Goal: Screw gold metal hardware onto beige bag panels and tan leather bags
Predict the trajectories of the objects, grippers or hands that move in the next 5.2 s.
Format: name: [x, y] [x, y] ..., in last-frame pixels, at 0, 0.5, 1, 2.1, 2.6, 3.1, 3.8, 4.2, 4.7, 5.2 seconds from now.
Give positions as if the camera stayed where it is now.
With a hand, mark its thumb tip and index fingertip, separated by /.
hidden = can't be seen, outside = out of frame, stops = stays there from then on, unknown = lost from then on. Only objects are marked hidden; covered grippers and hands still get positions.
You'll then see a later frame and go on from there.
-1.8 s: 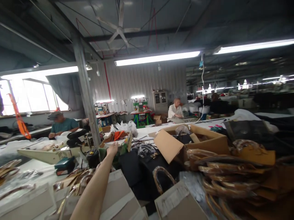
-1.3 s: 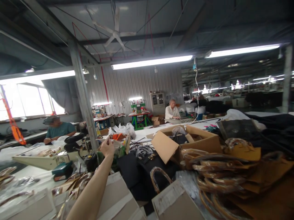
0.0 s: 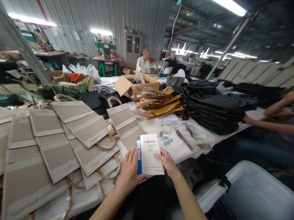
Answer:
white and blue notebook: [150, 155] [149, 151] [140, 152] stops
black and clear pen: hidden hidden [147, 145] [142, 160] [163, 166] [166, 149] [154, 145] stops
left hand: [147, 177]/[140, 149] [144, 170]/[141, 153] [139, 166]/[143, 181] [142, 154]/[148, 156] [150, 162]/[150, 164] [153, 171]/[152, 170] [152, 173]/[150, 172] [148, 171]/[148, 172] stops
right hand: [154, 153]/[152, 149] [159, 145]/[152, 146] [159, 146]/[158, 148] [145, 164]/[141, 159] [163, 163]/[160, 157] [158, 148]/[159, 152] [147, 142]/[147, 145] stops

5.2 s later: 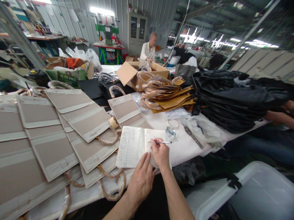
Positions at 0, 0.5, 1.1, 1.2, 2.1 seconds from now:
black and clear pen: [161, 142] [169, 145] [165, 170] [163, 170] [165, 152]
left hand: [154, 170]/[153, 171] [149, 158]/[151, 157] [142, 151]/[144, 153] [145, 154]/[146, 156] [146, 173]/[146, 173]
right hand: [152, 139]/[152, 142] [161, 140]/[160, 141] [157, 165]/[155, 164] [154, 166]/[152, 164] [167, 160]/[162, 157]

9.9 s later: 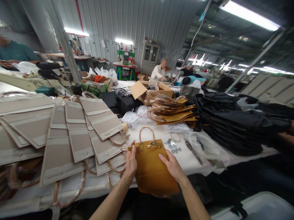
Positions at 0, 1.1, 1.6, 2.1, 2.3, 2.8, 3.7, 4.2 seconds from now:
tan bag panel with beige backing and handle: [153, 167] [165, 158] [162, 175] [157, 179] [157, 180] [156, 175] stops
left hand: [134, 145]/[135, 141] [150, 160]/[149, 153] [142, 152]/[141, 150] unknown

